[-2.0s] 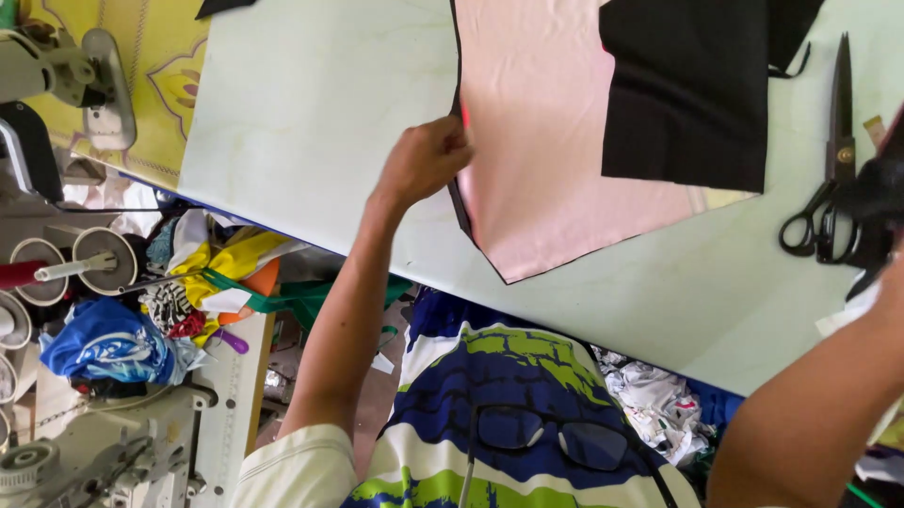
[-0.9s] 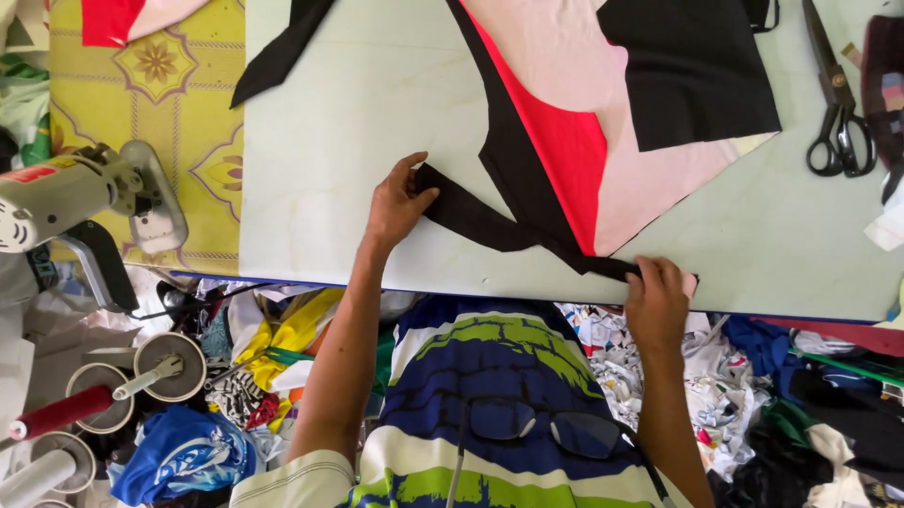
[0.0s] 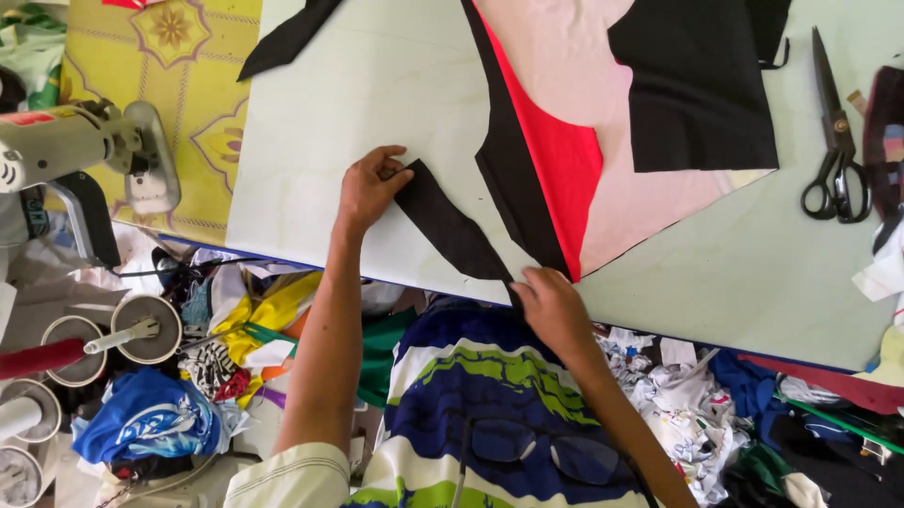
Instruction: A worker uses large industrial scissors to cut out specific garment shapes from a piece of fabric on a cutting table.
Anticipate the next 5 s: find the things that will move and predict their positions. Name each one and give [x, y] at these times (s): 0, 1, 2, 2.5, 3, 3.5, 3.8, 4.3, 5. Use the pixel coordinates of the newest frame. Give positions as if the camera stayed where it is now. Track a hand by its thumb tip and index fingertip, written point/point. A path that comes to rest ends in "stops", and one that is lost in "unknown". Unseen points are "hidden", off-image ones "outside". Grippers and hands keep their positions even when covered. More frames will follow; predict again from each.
long black fabric strip: [452, 233] [416, 200] [401, 194] [400, 189] [407, 183] [408, 195] [408, 192] [410, 200] [413, 175]
left hand: [412, 172]/[405, 148] [367, 169]/[357, 137] [354, 161]/[354, 159] [355, 152]/[352, 142] [357, 149]/[369, 143] [368, 151]/[372, 142] [367, 149]/[377, 142] [381, 157]/[374, 151] [356, 141]/[341, 117]
right hand: [514, 286]/[521, 272] [474, 263]/[480, 246] [441, 242]/[452, 233] [445, 245]/[454, 232] [454, 243]/[453, 236] [450, 242]/[453, 241] [447, 247]/[451, 244] [448, 247]/[457, 247] [498, 235]/[501, 226]

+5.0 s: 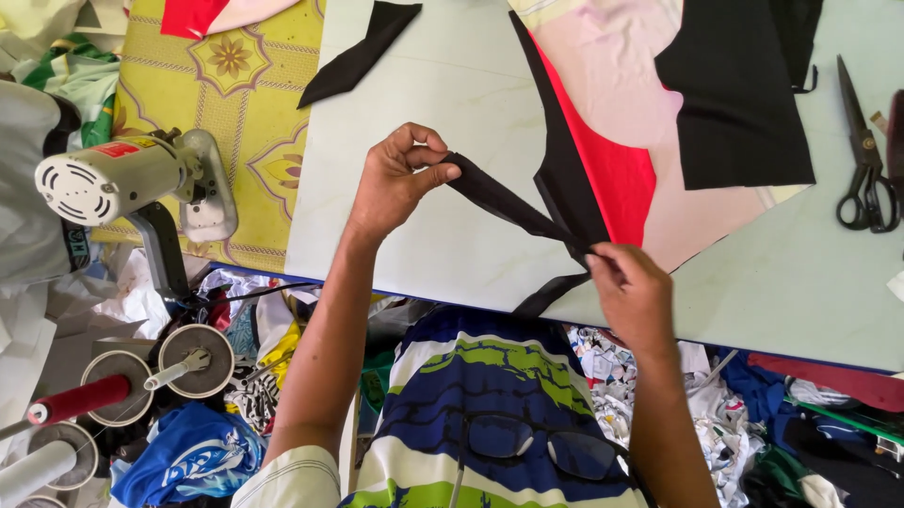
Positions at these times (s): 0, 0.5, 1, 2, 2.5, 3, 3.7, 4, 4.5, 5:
long black fabric strip: [508, 205] [533, 221] [490, 273] [540, 240] [548, 246] [538, 240] [554, 250] [553, 258] stops
pink and red fabric panel: [633, 127] [633, 127] [633, 127] [633, 127] [633, 127] [633, 127] [641, 150] [648, 155] [647, 153] [621, 161]
left hand: [458, 174]/[443, 152] [482, 180]/[469, 158] [459, 211]/[455, 201] [524, 189]/[522, 169] [538, 207]/[531, 198] [527, 239]/[521, 212] [554, 215]/[545, 188] [632, 173]/[648, 153] [580, 178]/[597, 183] [530, 207]/[547, 205]
right hand: [586, 259]/[589, 251] [617, 274]/[621, 267] [553, 347]/[557, 334] [587, 305]/[583, 296] [588, 304]/[588, 293] [590, 304]/[590, 293] [645, 270]/[648, 266] [637, 279]/[651, 280] [639, 274]/[660, 256] [626, 280]/[634, 266]

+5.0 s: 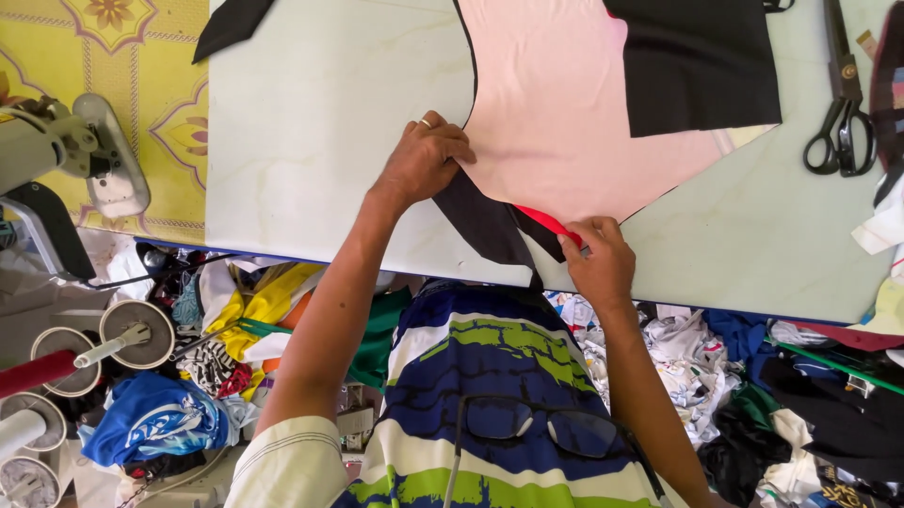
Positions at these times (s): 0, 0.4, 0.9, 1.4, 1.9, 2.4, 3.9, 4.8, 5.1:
long black fabric strip: [480, 223] [480, 223] [476, 216] [469, 212] [465, 211] [476, 215] stops
left hand: [454, 164]/[470, 161] [444, 168]/[452, 170] [425, 162]/[432, 155] [410, 163]/[401, 163] [415, 157]/[407, 160] [427, 147]/[417, 153] [442, 218]/[439, 191] [444, 141]/[440, 138] [444, 138]/[440, 140]
right hand: [560, 239]/[569, 223] [558, 251]/[559, 242] [565, 244]/[560, 236] [519, 245]/[513, 233] [519, 246]/[512, 233] [519, 245]/[512, 232] [526, 243]/[527, 235] [508, 237]/[508, 230] [513, 245]/[511, 236]

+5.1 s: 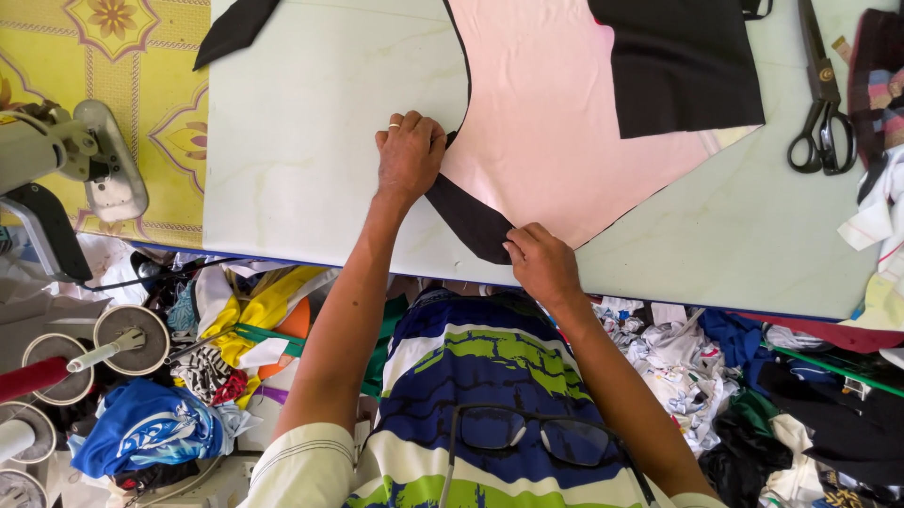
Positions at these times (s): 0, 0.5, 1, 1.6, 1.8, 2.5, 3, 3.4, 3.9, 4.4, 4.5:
large black tailor scissors: [822, 92] [822, 92] [822, 92] [822, 92] [822, 92] [821, 97] [743, 193] [626, 294] [592, 289] [574, 274] [568, 270]
left hand: [439, 141]/[435, 143] [442, 138]/[436, 133] [439, 166]/[433, 164] [433, 167]/[428, 167] [434, 171]/[431, 161] [468, 237]/[441, 215] [480, 239]/[454, 217] [476, 235]/[453, 214] stops
right hand: [508, 245]/[507, 236] [512, 244]/[511, 239] [512, 242]/[510, 222] [512, 242]/[509, 220] [514, 241]/[516, 220] [808, 145]/[819, 145] [741, 242]/[757, 222] [660, 324]/[655, 304] [611, 318]/[616, 301] [597, 306]/[619, 297] [591, 304]/[612, 293]

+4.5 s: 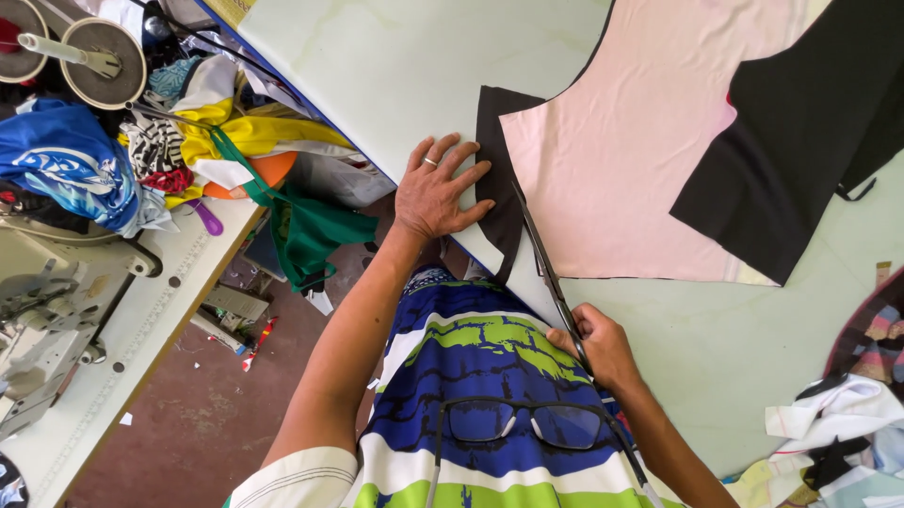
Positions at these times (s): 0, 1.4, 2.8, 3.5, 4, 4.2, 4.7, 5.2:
large black tailor scissors: [554, 286] [538, 221] [616, 213] [678, 54] [636, 62] [641, 64] [619, 50] [603, 48]
left hand: [495, 201]/[489, 165] [494, 198]/[494, 153] [501, 191]/[491, 147] [527, 180]/[519, 136] [527, 175]/[519, 134] stops
right hand: [544, 331]/[566, 334] [526, 280]/[547, 287] [619, 288]/[641, 273] [735, 101]/[745, 72] [690, 106]/[702, 74] [690, 111]/[714, 82] [662, 99]/[676, 77] [649, 97]/[665, 70]

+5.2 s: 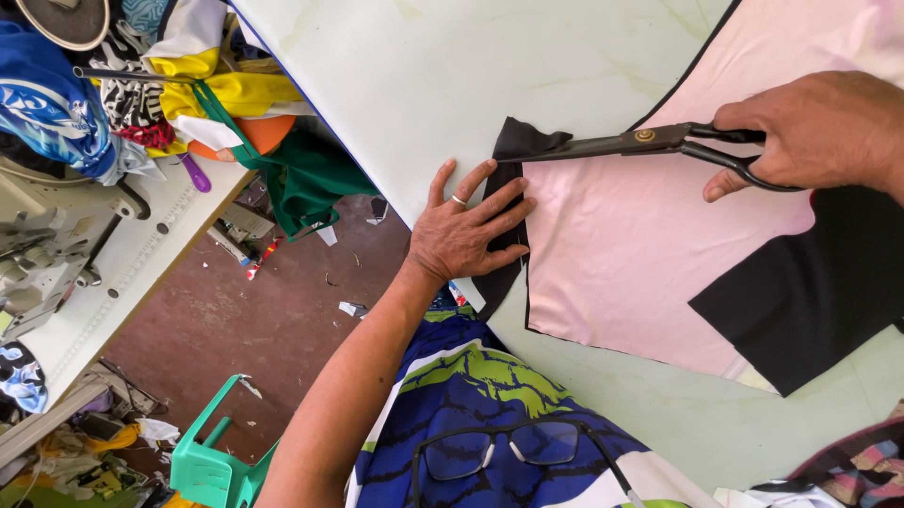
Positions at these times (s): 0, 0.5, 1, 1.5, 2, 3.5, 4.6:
large black tailor scissors: [660, 140] [665, 148] [724, 264] [765, 492] [739, 505] stops
long black fabric strip: [506, 214] [506, 214] [506, 214] [459, 246] hidden hidden hidden
pink and red fabric panel: [689, 195] [689, 195] [689, 195] [689, 195] [689, 195] [724, 217] [694, 207]
left hand: [533, 247]/[533, 200] [535, 253]/[537, 204] [528, 259]/[529, 204] [445, 241]/[441, 242] [459, 243]/[462, 224] [538, 183]/[536, 167] [547, 243]/[577, 203]
right hand: [702, 196]/[738, 156] [703, 204]/[754, 167] [721, 328]/[762, 287] [712, 459]/[715, 491] [654, 356]/[656, 351] [610, 255]/[620, 238] [747, 278]/[754, 282]

